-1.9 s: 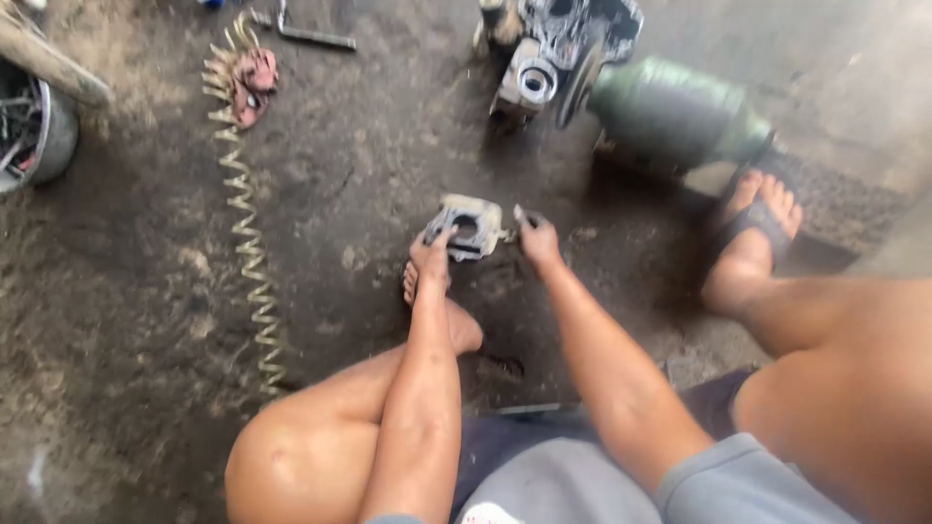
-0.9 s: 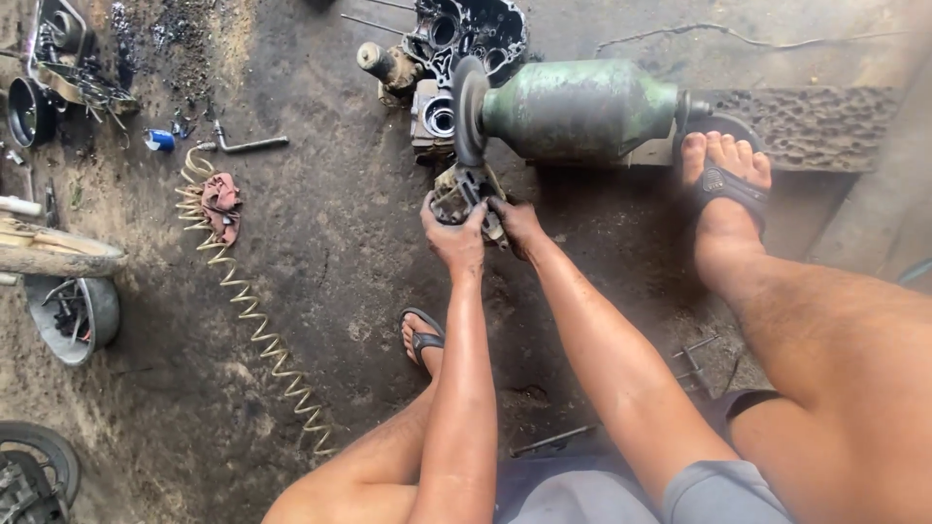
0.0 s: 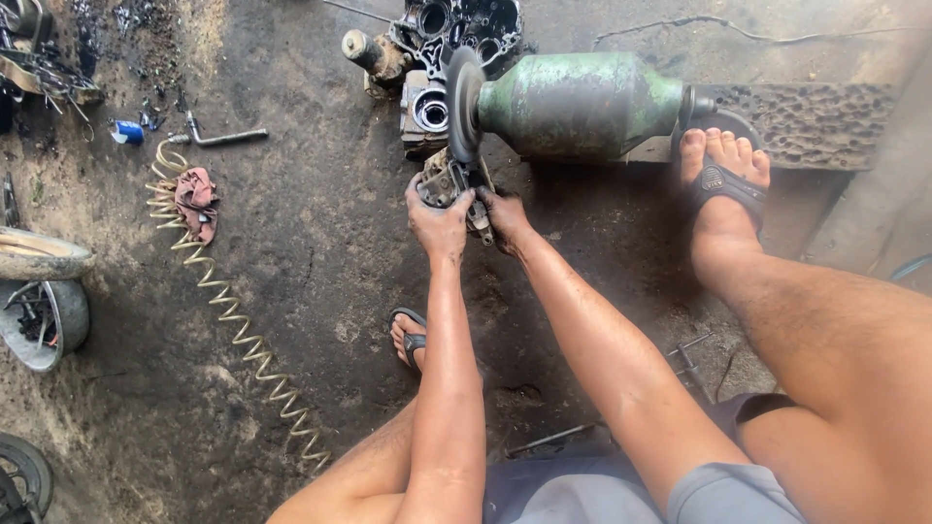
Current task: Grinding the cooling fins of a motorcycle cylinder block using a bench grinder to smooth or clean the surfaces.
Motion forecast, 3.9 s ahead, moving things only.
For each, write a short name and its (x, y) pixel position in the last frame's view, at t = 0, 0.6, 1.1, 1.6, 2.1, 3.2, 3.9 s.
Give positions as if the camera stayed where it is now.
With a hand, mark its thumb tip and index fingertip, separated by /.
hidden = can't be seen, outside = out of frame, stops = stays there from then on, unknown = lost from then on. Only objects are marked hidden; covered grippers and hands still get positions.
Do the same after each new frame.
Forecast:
finned metal cylinder block: (453, 186) (457, 190) (450, 191) (419, 179) (452, 201) (427, 184) (421, 184)
left hand: (472, 190)/(420, 173) (475, 194)/(433, 179) (464, 195)/(422, 182) (447, 187)/(389, 169) (446, 211)/(406, 192) (459, 205)/(408, 180) (460, 199)/(388, 192)
right hand: (482, 194)/(482, 196) (484, 202)/(481, 212) (477, 198)/(481, 201) (453, 184)/(454, 199) (465, 203)/(480, 198) (461, 194)/(462, 208) (449, 186)/(449, 193)

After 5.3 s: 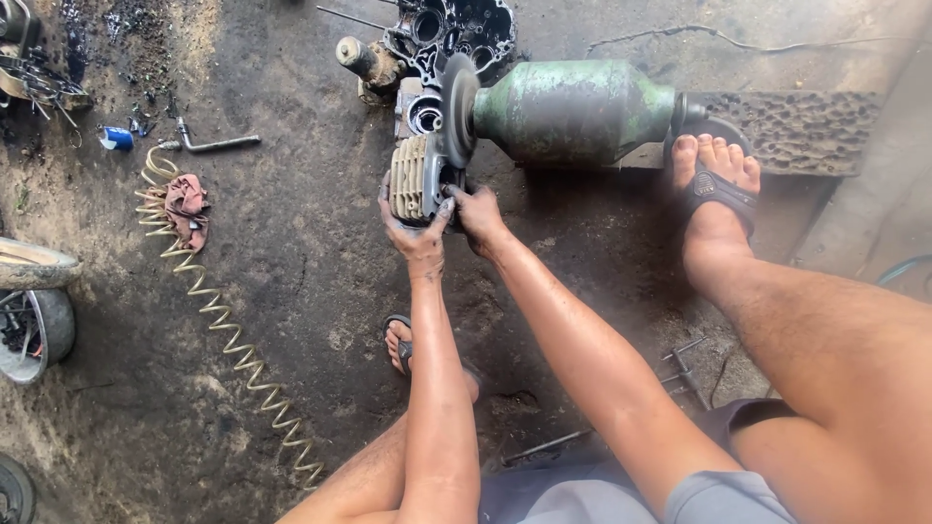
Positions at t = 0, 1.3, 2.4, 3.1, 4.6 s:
finned metal cylinder block: (418, 179) (416, 162) (442, 187) (446, 169) (431, 169)
left hand: (458, 199)/(391, 171) (457, 173)/(394, 164) (442, 211)/(414, 196) (471, 177)/(423, 163) (445, 204)/(411, 158)
right hand: (444, 187)/(444, 188) (440, 215)/(436, 209) (468, 186)/(475, 190) (483, 182)/(475, 191) (447, 176)/(456, 179)

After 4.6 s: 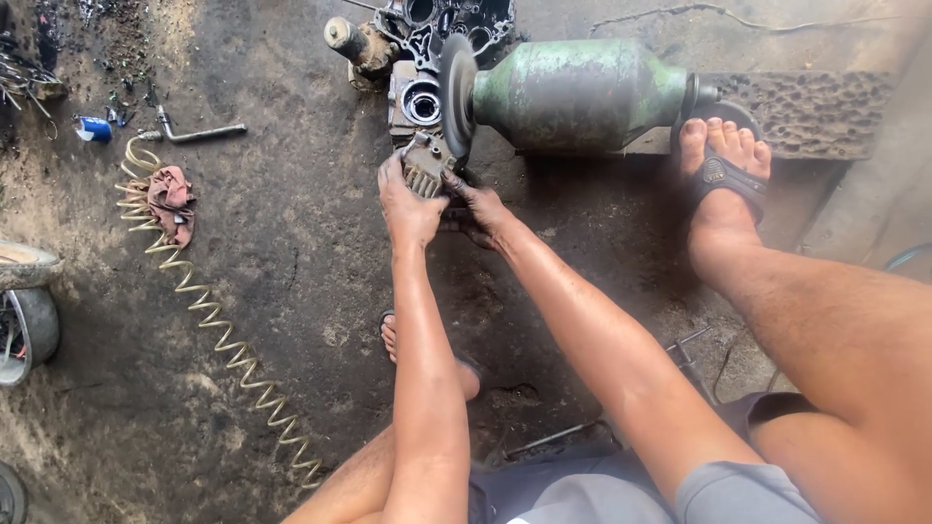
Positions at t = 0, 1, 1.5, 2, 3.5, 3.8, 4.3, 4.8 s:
finned metal cylinder block: (428, 167) (460, 187) (468, 187) (463, 186) (452, 188) (441, 187) (447, 194) (447, 192)
left hand: (442, 203)/(407, 156) (458, 224)/(436, 167) (455, 203)/(445, 160) (444, 205)/(440, 156) (431, 139)/(445, 166) (416, 154)/(437, 182) (449, 185)/(428, 165) (440, 168)/(437, 165)
right hand: (444, 175)/(453, 177) (481, 199)/(497, 208) (476, 168)/(490, 163) (453, 185)/(483, 175) (452, 172)/(471, 172) (441, 191)/(463, 186) (450, 201)/(480, 186) (439, 174)/(466, 174)

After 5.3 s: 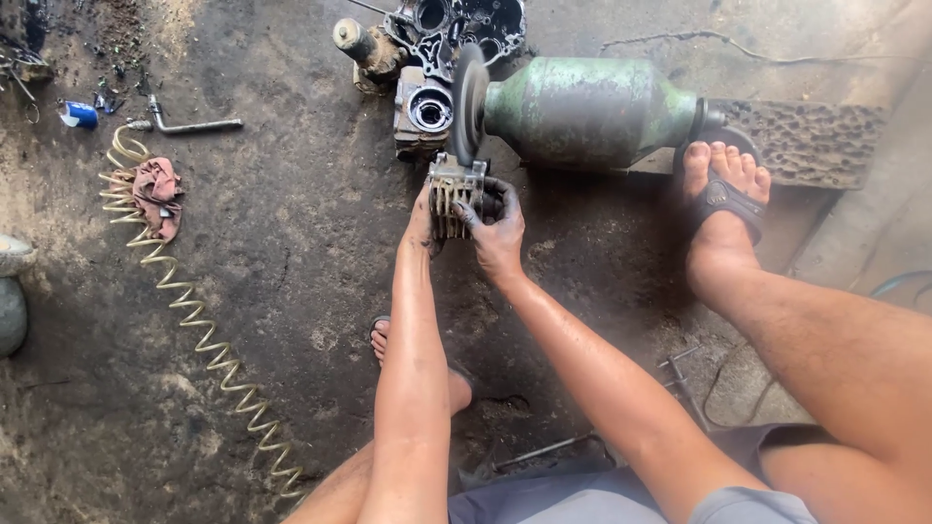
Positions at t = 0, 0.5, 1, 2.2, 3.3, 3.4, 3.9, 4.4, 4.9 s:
left hand: (436, 172)/(452, 173) (436, 171)/(457, 181) (427, 197)/(439, 189) (449, 176)/(467, 178) (397, 195)/(427, 166) (400, 192)/(430, 167) (408, 191)/(438, 174) (397, 181)/(455, 182) (409, 174)/(460, 176)
right hand: (452, 205)/(481, 185) (454, 194)/(485, 181) (437, 226)/(471, 198) (466, 192)/(495, 181) (441, 202)/(469, 197) (433, 213)/(481, 180) (445, 213)/(485, 186) (439, 199)/(478, 187) (444, 205)/(477, 187)

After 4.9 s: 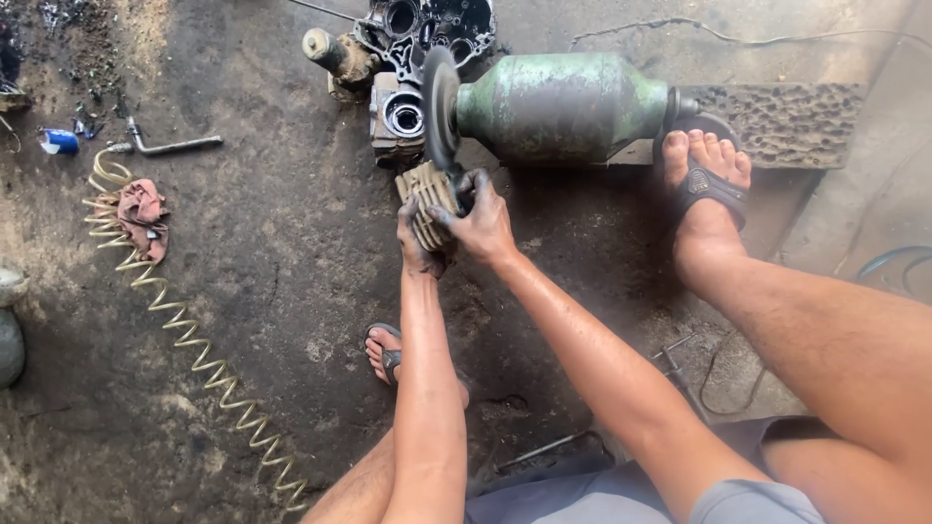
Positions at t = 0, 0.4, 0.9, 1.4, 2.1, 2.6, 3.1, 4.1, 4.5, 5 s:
left hand: (394, 182)/(446, 181) (392, 188)/(440, 185) (389, 174)/(433, 172) (409, 204)/(438, 189) (396, 191)/(421, 173) (389, 194)/(421, 179) (394, 157)/(424, 168) (383, 175)/(438, 170) (380, 192)/(433, 186) (406, 164)/(435, 168)
right hand: (430, 211)/(462, 191) (420, 235)/(452, 207) (425, 223)/(455, 195) (435, 215)/(470, 201) (422, 219)/(447, 194) (425, 230)/(451, 207) (431, 208)/(456, 186) (435, 205)/(459, 188) (435, 204)/(465, 195) (435, 196)/(461, 195)

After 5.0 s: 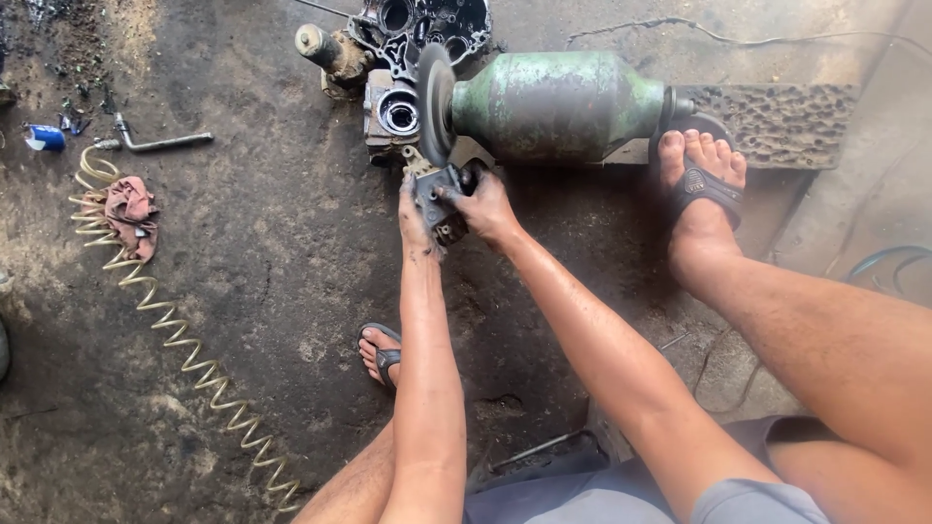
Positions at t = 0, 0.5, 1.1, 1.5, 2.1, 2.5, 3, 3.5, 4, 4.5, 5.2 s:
finned metal cylinder block: (440, 196) (447, 196) (448, 216) (436, 213) (449, 191) (458, 188) (453, 192) (438, 202) (450, 196) (451, 208) (448, 203)
left hand: (399, 161)/(428, 165) (409, 161)/(424, 182) (424, 207)/(425, 192) (411, 217)/(419, 202) (446, 194)/(439, 182) (427, 181)/(438, 179) (415, 169)/(431, 174) (396, 174)/(418, 178) (406, 164)/(417, 160) (413, 189)/(424, 181) (441, 222)/(420, 198)
right hand: (428, 193)/(454, 192) (440, 178)/(459, 188) (449, 224)/(475, 222) (438, 238)/(459, 229) (455, 182)/(471, 193) (460, 181)/(478, 196) (447, 200)/(465, 219) (427, 222)/(444, 237) (429, 219)/(446, 228) (406, 247)/(424, 257) (390, 251)/(412, 260)

